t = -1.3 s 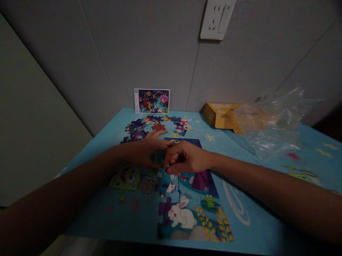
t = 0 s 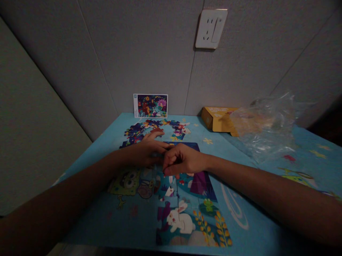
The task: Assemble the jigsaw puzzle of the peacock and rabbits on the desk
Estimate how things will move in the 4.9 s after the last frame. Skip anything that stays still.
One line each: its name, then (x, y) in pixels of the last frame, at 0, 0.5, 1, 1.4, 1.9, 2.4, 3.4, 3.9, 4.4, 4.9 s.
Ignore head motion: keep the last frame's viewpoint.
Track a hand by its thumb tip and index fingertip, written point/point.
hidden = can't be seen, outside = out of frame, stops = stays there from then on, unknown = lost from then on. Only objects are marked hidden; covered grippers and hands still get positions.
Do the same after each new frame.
teal puzzle piece with white rabbit ears: (168, 188) (160, 199) (156, 210) (154, 186) (190, 132) hidden hidden hidden hidden hidden
left hand: (162, 161)/(170, 161) (165, 160)/(175, 155) (165, 158)/(175, 154) (164, 155)/(174, 149) (139, 130)/(144, 124) (147, 131)/(139, 128) (147, 134)/(146, 118) (138, 120)/(139, 111) (142, 130)/(135, 127) (139, 125)/(136, 129)
right hand: (164, 177)/(166, 174) (157, 186)/(158, 185) (152, 194)/(153, 192) (154, 172)/(155, 174) (192, 126)/(191, 128) (191, 126)/(192, 120) (179, 134)/(174, 129) (175, 137)/(172, 126) (172, 137)/(173, 132) (173, 137)/(174, 133)

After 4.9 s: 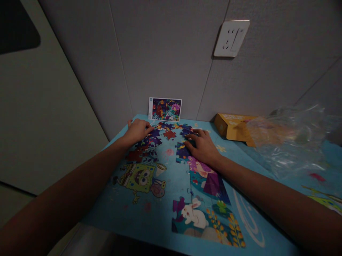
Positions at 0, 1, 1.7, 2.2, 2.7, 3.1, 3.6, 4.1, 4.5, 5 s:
dark purple puzzle piece: (154, 133) (154, 132) (170, 130) (187, 131) (187, 131) (187, 131) (187, 131) (187, 131) (185, 132) (180, 137)
left hand: (153, 127)/(150, 131) (157, 136)/(150, 133) (166, 130)/(163, 138) (158, 135)/(157, 128) (157, 133)/(158, 131) (153, 139)/(150, 136) (145, 128)/(143, 131) (148, 137)/(142, 137) (149, 125)/(145, 124) (167, 145)/(171, 138)
right hand: (185, 141)/(186, 137) (182, 142)/(184, 135) (183, 151)/(175, 133) (184, 143)/(184, 133) (183, 143)/(184, 135) stops

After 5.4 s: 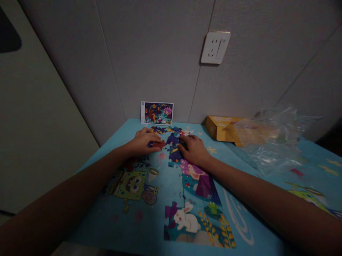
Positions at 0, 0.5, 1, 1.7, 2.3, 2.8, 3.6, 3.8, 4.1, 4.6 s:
dark purple puzzle piece: (173, 140) (173, 140) (166, 142) (165, 141) hidden hidden hidden hidden hidden hidden
teal puzzle piece with pink flower: hidden hidden hidden (182, 135) (173, 150) (171, 159) (167, 178) (160, 204) (156, 214) (155, 213)
left hand: (160, 150)/(162, 142) (160, 149)/(164, 136) (160, 148)/(167, 143) (160, 147)/(167, 138) (167, 156)/(174, 141) (164, 153)/(168, 138) (162, 191)/(167, 175) (161, 203)/(156, 200) (154, 209)/(147, 204) (155, 210)/(145, 198)
right hand: (179, 144)/(179, 138) (179, 144)/(179, 137) (183, 144)/(180, 133) (184, 140)/(184, 128) (173, 144)/(174, 140) (173, 249)/(167, 205) (168, 177)/(179, 181) (165, 198)/(179, 201) (160, 213)/(176, 208) (158, 214)/(177, 210)

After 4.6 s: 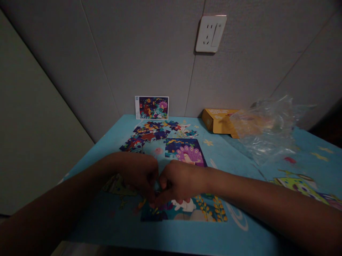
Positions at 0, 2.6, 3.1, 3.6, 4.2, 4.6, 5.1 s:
left hand: (152, 205)/(141, 193) (171, 211)/(162, 198) (159, 139)/(155, 142) (159, 144)/(160, 139) (163, 155)/(163, 145) (152, 137)/(151, 130) (156, 143)/(153, 132)

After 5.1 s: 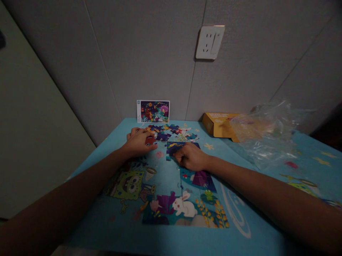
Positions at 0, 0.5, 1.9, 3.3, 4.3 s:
red-brown puzzle piece: (151, 140) (156, 137) (175, 134) stops
left hand: (157, 146)/(154, 135) (163, 150)/(162, 132) (156, 143)/(154, 133) (145, 140)/(133, 141) (140, 129)/(137, 132)
right hand: (184, 163)/(185, 166) (182, 159)/(163, 140) (178, 153)/(166, 148) (173, 152)/(166, 145) (173, 152)/(166, 146)

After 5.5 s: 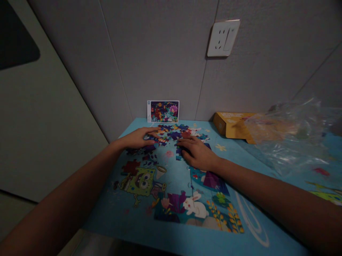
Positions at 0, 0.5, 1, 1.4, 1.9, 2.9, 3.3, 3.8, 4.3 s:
dark teal patterned puzzle piece: hidden hidden hidden hidden hidden (164, 136) (174, 135) (181, 142) (180, 148)
left hand: (155, 143)/(163, 130) (149, 137)/(149, 134) (170, 149)/(174, 139) (170, 147)/(166, 136) (169, 148)/(169, 136) (168, 137)/(165, 136) (169, 137)/(168, 137) (177, 144)/(180, 140) (175, 150)/(179, 139)
right hand: (183, 152)/(176, 146) (183, 152)/(175, 145) (182, 152)/(176, 143) (182, 150)/(181, 141) (182, 149)/(182, 140) (182, 149)/(181, 142) (182, 149)/(181, 133) (184, 143)/(187, 150) (182, 143)/(186, 154)

